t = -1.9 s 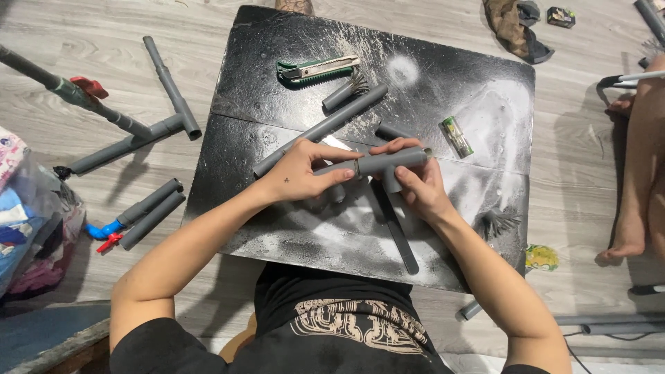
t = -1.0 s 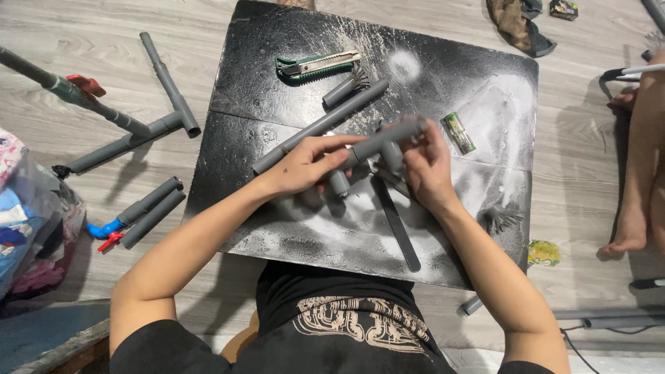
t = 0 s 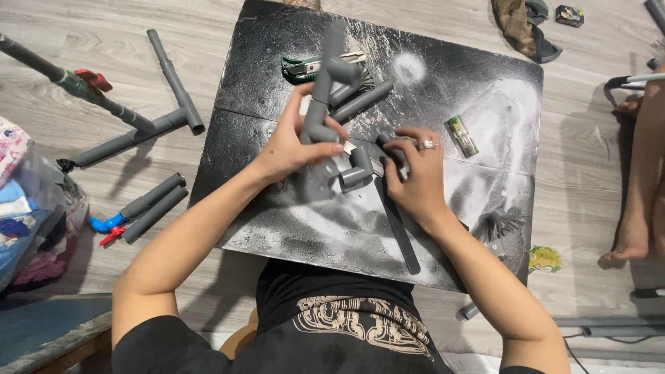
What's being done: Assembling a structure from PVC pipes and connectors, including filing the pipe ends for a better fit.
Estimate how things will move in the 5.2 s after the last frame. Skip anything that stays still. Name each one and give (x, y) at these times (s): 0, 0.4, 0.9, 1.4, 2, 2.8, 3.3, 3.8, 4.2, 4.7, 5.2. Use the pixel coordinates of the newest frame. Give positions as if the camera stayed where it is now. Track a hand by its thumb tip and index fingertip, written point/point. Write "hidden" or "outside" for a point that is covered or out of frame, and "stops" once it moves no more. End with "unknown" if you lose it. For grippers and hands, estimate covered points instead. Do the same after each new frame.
gray PVC assembly with two tee connectors: (320, 102) (357, 164) (342, 177) (343, 181) (343, 161) (343, 159) (344, 159) (336, 159) (317, 110) (298, 81) (285, 63)
short dark gray pipe piece: (391, 146) (439, 113) stops
small gray pipe insert with slanted tip: (396, 98) (425, 146) (407, 157) (427, 149) (401, 154) (396, 158) (395, 155) (387, 152) (365, 85) (341, 56) (323, 26)
left hand: (346, 149)/(325, 83) (363, 171)/(376, 153) (348, 180)/(361, 173) (345, 162)/(360, 168) (355, 152)/(358, 99) (354, 156)/(365, 107) (354, 158)/(364, 110) (347, 169)/(357, 105) (323, 120)/(322, 90) (317, 118)/(283, 64) (280, 79)/(290, 55)
right hand: (388, 159)/(384, 149) (414, 155)/(409, 130) (405, 167)/(396, 143) (436, 155)/(431, 138) (394, 162)/(402, 143) (386, 169)/(400, 150) (388, 160)/(393, 142) (386, 161)/(392, 141) (391, 154)/(406, 126) (349, 191)/(347, 171) (372, 157)/(363, 143)

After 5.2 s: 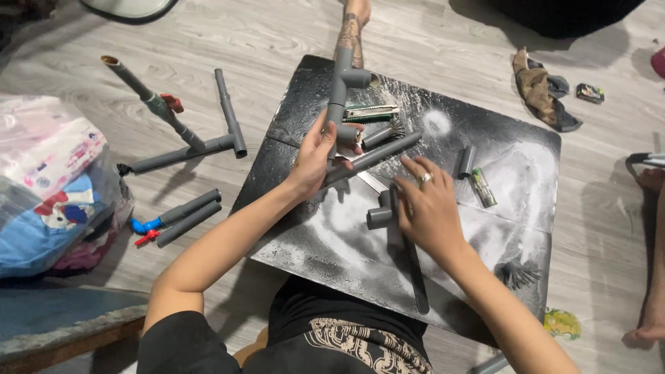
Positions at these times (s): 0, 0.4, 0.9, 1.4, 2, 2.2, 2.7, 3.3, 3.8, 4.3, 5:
gray PVC assembly with two tee connectors: (337, 106) (331, 105) (362, 133) (377, 149) (345, 127) (349, 129) (371, 146) (374, 145) (373, 144) (391, 166) (389, 169)
short gray pipe with frayed end: (381, 135) (371, 140) (408, 183) (405, 198) (423, 203) (423, 203) (423, 203) (423, 203) (423, 203) hidden hidden
short dark gray pipe piece: (468, 160) (468, 160) (468, 160) (468, 160) (468, 160) (460, 165) (399, 197) (453, 185) stops
stubby gray pipe with splayed bristles: (519, 274) (519, 274) (519, 274) (519, 274) (519, 274) (519, 274) (519, 274) (508, 251) (499, 232) (419, 210) (412, 208)
small gray pipe insert with slanted tip: (372, 80) (368, 78) (410, 119) (426, 143) (387, 107) (390, 112) (420, 140) (415, 137) (417, 136) (437, 160) (439, 162)
left hand: (332, 117)/(340, 100) (323, 116)/(336, 101) (382, 181)/(360, 117) (390, 196)/(379, 134) (367, 162)/(341, 120) (368, 163)/(346, 123) (385, 197)/(373, 134) (385, 190)/(373, 137) (382, 189)/(373, 138) (396, 208)/(390, 154) (396, 208)/(391, 153)
right hand: (401, 192)/(395, 179) (382, 134)/(366, 133) (402, 187)/(405, 171) (400, 198)/(405, 191) (439, 177)/(448, 170) (429, 182)/(438, 178) (400, 201)/(401, 196) (485, 217)/(480, 204) (478, 240)/(489, 214) (398, 207)/(407, 200) (400, 207)/(407, 206)

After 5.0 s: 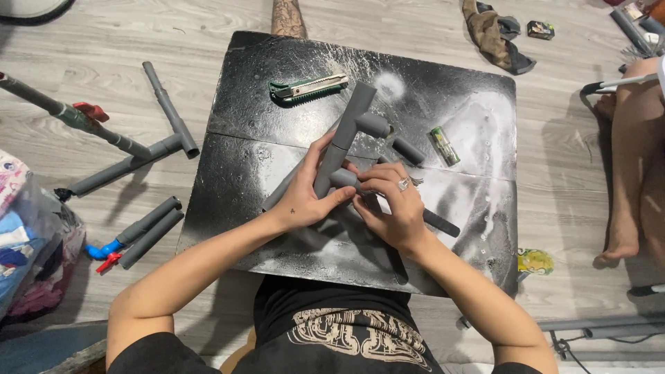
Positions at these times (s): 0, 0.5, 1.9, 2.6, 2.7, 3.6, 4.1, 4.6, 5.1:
gray PVC assembly with two tee connectors: (339, 146) (325, 130) (332, 136) (333, 140) (331, 139) (329, 149) (327, 145) (327, 141) (324, 136)
stubby gray pipe with splayed bristles: (366, 186) (356, 168) (357, 180) (363, 185) (361, 184) stops
small gray pipe insert with slanted tip: (390, 131) (369, 112) (378, 122) (382, 125) (379, 123) (383, 128) (381, 124) (380, 122) (375, 118)
left hand: (352, 187)/(338, 128) (335, 170)/(324, 125) (341, 185)/(332, 129) (345, 188)/(333, 128) (345, 188)/(333, 128) (346, 189)/(329, 128) (346, 187)/(329, 126) (347, 187)/(330, 125) (339, 180)/(326, 124)
right hand: (355, 185)/(361, 184) (352, 208)/(380, 162) (360, 187)/(358, 185) (360, 193)/(357, 177) (357, 194)/(359, 174) (356, 197)/(363, 171) (344, 204)/(364, 163) (352, 196)/(364, 165) (358, 191)/(366, 168)

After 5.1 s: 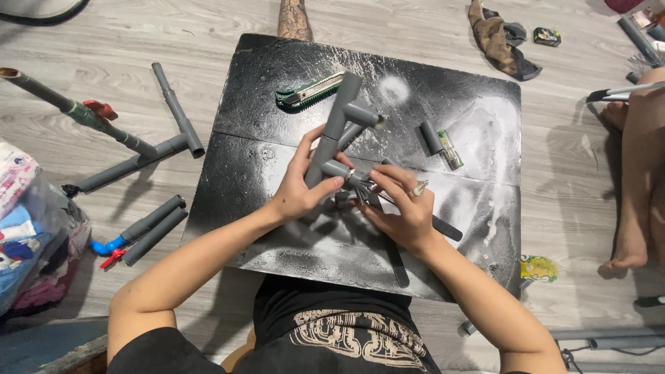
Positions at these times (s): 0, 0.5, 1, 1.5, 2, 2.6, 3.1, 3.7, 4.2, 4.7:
gray PVC assembly with two tee connectors: (329, 138) (328, 143) (322, 179) (316, 198) (314, 201) (313, 201) (314, 201) (314, 200) (318, 208) (320, 215)
stubby gray pipe with splayed bristles: (362, 183) (389, 170) (378, 177) (364, 185) (357, 186) (354, 183) (356, 177) (359, 177) (367, 186) (387, 178)
left hand: (344, 182)/(332, 126) (338, 167)/(336, 126) (346, 178)/(347, 153) (353, 184)/(344, 126) (341, 172)/(349, 131) (340, 169)/(345, 134) (341, 174)/(344, 136) (345, 180)/(345, 135) (351, 183)/(355, 146) (348, 178)/(367, 179)
right hand: (362, 192)/(371, 169) (371, 180)/(400, 146) (364, 192)/(388, 154) (356, 201)/(375, 164) (359, 204)/(364, 185) (368, 194)/(365, 193) (383, 190)/(383, 167) (374, 188)/(375, 162) (344, 222)/(371, 163) (376, 187)/(386, 151)

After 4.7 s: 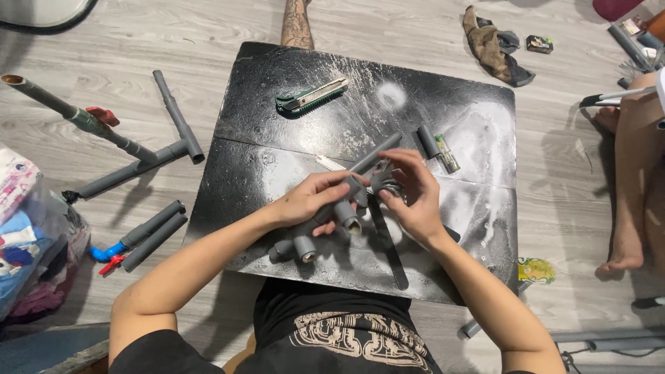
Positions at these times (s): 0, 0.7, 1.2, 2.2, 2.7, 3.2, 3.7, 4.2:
gray PVC assembly with two tee connectors: (317, 218) (314, 222) (313, 223) (308, 228) (307, 229) (306, 228) (303, 215) (298, 193)
stubby gray pipe with splayed bristles: (382, 181) (368, 184) (366, 186) (364, 204) (364, 203) (363, 199) (351, 177) (385, 174)
left hand: (344, 181)/(363, 182) (346, 185)/(363, 192) (344, 187)/(356, 199) (353, 208)/(358, 212) (353, 207)/(360, 210) (351, 203)/(355, 208) (340, 179)/(347, 190) (316, 127)/(335, 130)
right hand: (372, 189)/(381, 154) (362, 192)/(370, 192) (360, 197)/(370, 196) (350, 218)/(343, 214) (353, 218)/(357, 204) (354, 213)/(371, 196) (357, 205)/(372, 161) (370, 178)/(378, 178)

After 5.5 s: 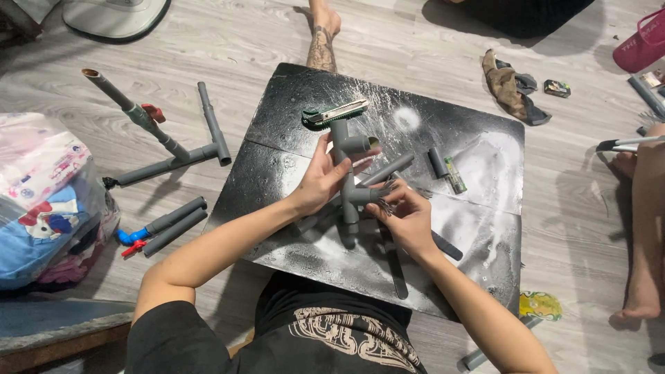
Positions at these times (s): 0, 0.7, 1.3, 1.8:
gray PVC assembly with two tee connectors: (345, 175) (343, 161) (344, 165) (348, 168)
left hand: (351, 160)/(345, 132) (369, 201)/(348, 126) (368, 197)/(352, 126) (370, 202)/(365, 158)
right hand: (366, 207)/(381, 206) (374, 200)/(379, 191) (373, 205)/(390, 168) (378, 198)/(389, 185)

